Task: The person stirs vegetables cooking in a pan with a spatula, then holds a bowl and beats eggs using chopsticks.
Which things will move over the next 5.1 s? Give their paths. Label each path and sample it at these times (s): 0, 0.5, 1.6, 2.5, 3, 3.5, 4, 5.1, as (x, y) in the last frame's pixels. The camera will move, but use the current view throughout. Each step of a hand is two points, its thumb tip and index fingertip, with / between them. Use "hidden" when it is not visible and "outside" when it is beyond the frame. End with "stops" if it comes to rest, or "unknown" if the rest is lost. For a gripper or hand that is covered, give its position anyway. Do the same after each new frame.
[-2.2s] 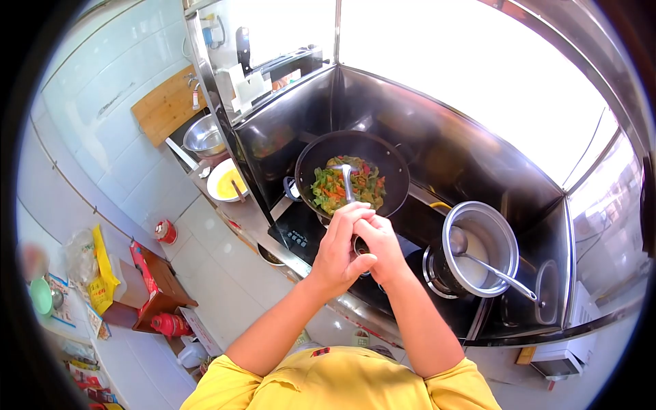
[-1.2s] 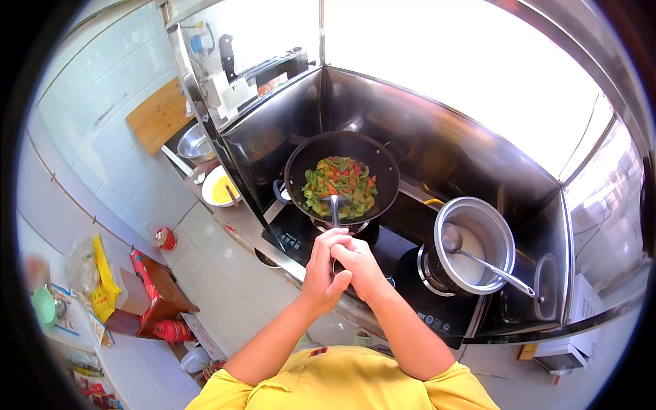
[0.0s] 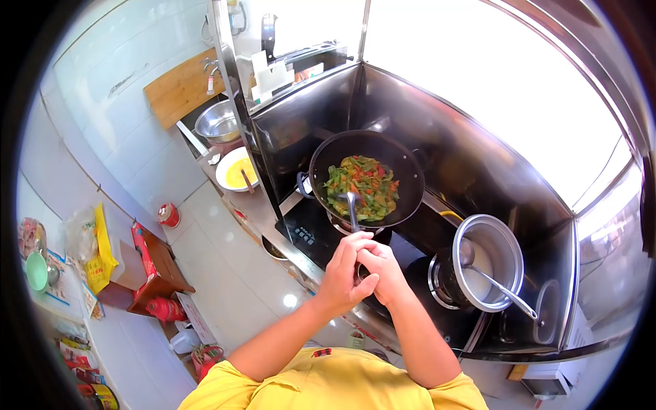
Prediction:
metal spatula: (354, 219) (345, 216) (361, 214) (404, 213) (415, 212) (378, 217) (396, 229) (392, 198)
left hand: (383, 282)/(372, 243) (366, 281)/(356, 243) (388, 262)/(373, 233) (400, 255)/(391, 235) unknown
right hand: (355, 251)/(350, 254) (340, 257)/(337, 257) (363, 243)/(356, 242) (403, 229)/(406, 213) (426, 243)/(417, 222) (383, 236)/(379, 218) (411, 259)/(414, 249) (398, 211)/(396, 199)

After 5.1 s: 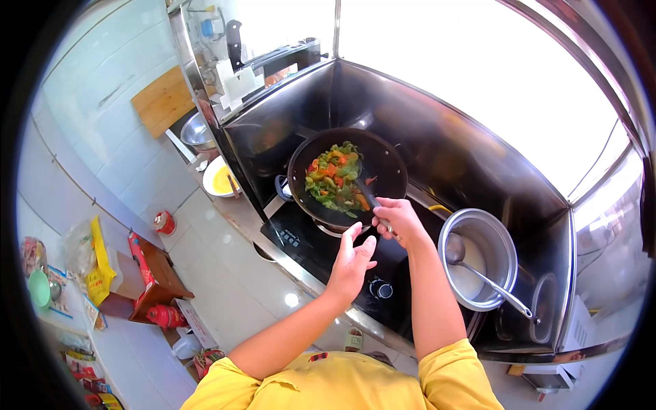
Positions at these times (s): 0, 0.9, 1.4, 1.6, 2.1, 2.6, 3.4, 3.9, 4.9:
metal spatula: (370, 198) (351, 228) (342, 217) (373, 206) (346, 195) (359, 213) (351, 229) (389, 208) (367, 192)
chopped green and red vegetables: (336, 179) (333, 192) (348, 186) (347, 186) (327, 183) (338, 190) (342, 192) (342, 186) (339, 182)
left hand: (370, 237)/(362, 223) (355, 243)/(348, 227) (351, 246)/(345, 230) (357, 246)/(349, 231) (351, 247)/(344, 231) (361, 252)/(352, 235) (367, 254)/(359, 238) (360, 254)/(353, 238) (370, 268)/(370, 259)
right hand: (376, 211)/(375, 198) (379, 260)/(366, 240) (353, 244)/(348, 230) (385, 240)/(385, 223) (355, 218)/(351, 200) (371, 241)/(367, 220) (378, 266)/(368, 244) (393, 224)/(388, 225) (380, 219)/(375, 206)

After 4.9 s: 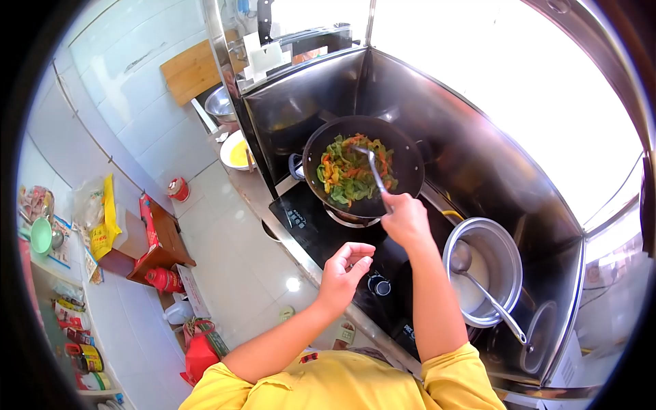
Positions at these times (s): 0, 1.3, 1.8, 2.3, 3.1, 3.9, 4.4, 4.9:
metal spatula: (379, 181) (370, 227) stops
white bowl of beaten eggs: (239, 152) (234, 138) (229, 133) (185, 148) (198, 375) hidden hidden hidden
pair of dark chopsticks: (249, 160) (245, 148) (241, 144) (199, 164) (153, 391) hidden hidden hidden
chopped green and red vegetables: (354, 169) hidden hidden (345, 180) stops
left hand: (369, 259)/(371, 251) (231, 166)/(236, 166) (224, 164)/(231, 162) (176, 180)/(194, 181) (180, 329)/(213, 338) outside unknown
right hand: (389, 211)/(386, 197) (245, 157)/(248, 156) (239, 140)/(240, 142) (200, 169)/(200, 167) (160, 391)/(158, 394) unknown

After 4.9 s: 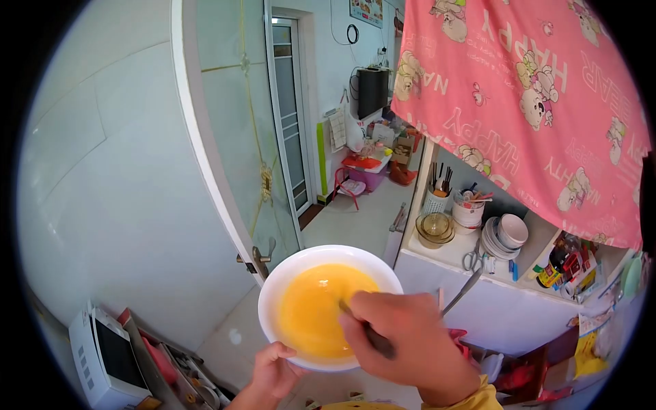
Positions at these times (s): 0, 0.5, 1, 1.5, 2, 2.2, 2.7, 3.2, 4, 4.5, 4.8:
white bowl of beaten eggs: (330, 307) (315, 307) (305, 308) (296, 310) (291, 315) (295, 316) (293, 336) outside hidden hidden hidden
pair of dark chopsticks: (365, 327) (314, 348) (317, 317) (296, 364) (306, 331) (295, 363) (344, 318) outside hidden hidden hidden
left hand: (290, 349)/(306, 325) (270, 343)/(290, 323) (261, 344)/(281, 322) (251, 347)/(271, 324) (252, 348)/(268, 329) (251, 353)/(269, 330) (264, 382)/(275, 357) outside unknown
right hand: (348, 320)/(362, 322) (299, 338)/(320, 345) (305, 323)/(317, 324) (281, 374)/(295, 368) (301, 336)/(309, 340) (289, 364)/(297, 361) (349, 323)/(358, 319) outside unknown

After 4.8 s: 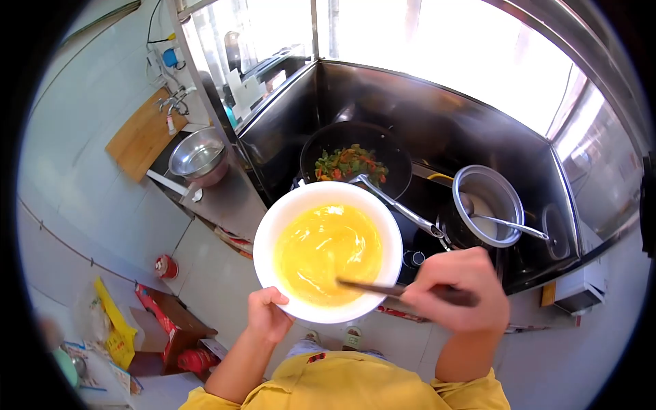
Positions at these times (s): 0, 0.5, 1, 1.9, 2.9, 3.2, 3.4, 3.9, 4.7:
white bowl of beaten eggs: (328, 252) (329, 249) (315, 245) (325, 237) (325, 226) (322, 225) (321, 226) (320, 229) (315, 230)
pair of dark chopsticks: (405, 292) (388, 247) (321, 242) (350, 211) (394, 210) (385, 211) (375, 202) (343, 204) (383, 199)
left hand: (282, 298)/(299, 269) (291, 292)/(303, 269) (281, 282)/(292, 262) (296, 281)/(305, 259) (302, 273)/(308, 251) (300, 271)/(304, 250) (298, 271)/(304, 249) (296, 272)/(301, 251) (294, 274)/(298, 253)
right hand: (410, 298)/(421, 296) (396, 258)/(402, 258) (327, 249)/(332, 245) (361, 214)/(362, 212) (389, 208)/(395, 208) (382, 210)/(388, 210) (377, 202)/(384, 200) (351, 211)/(352, 207) (412, 196)/(408, 199)

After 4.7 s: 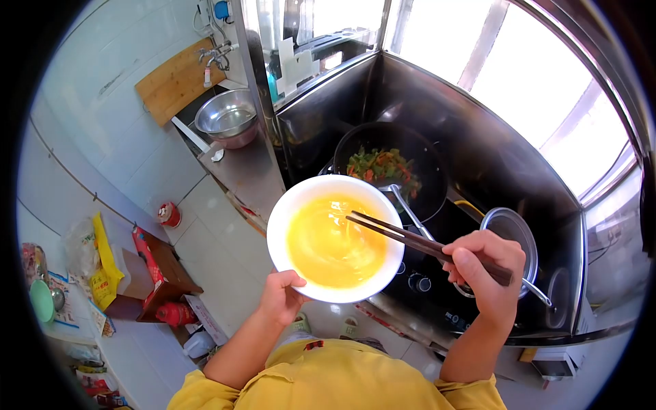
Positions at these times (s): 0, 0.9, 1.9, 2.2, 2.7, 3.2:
white bowl of beaten eggs: (335, 239) (343, 241) (350, 240) (356, 238) (323, 239) (194, 200)
pair of dark chopsticks: (426, 245) (451, 276) (455, 277) (386, 254) (331, 270) (190, 214)
left hand: (301, 280)/(310, 256) (309, 280)/(320, 260) (321, 279)/(326, 258) (324, 261)/(331, 253) (297, 279)/(304, 261) (188, 237)/(199, 226)
right hand: (458, 252)/(451, 253) (479, 283)/(469, 280) (485, 284)/(476, 279) (398, 290)/(402, 276) (350, 302)/(347, 291) (200, 234)/(194, 225)

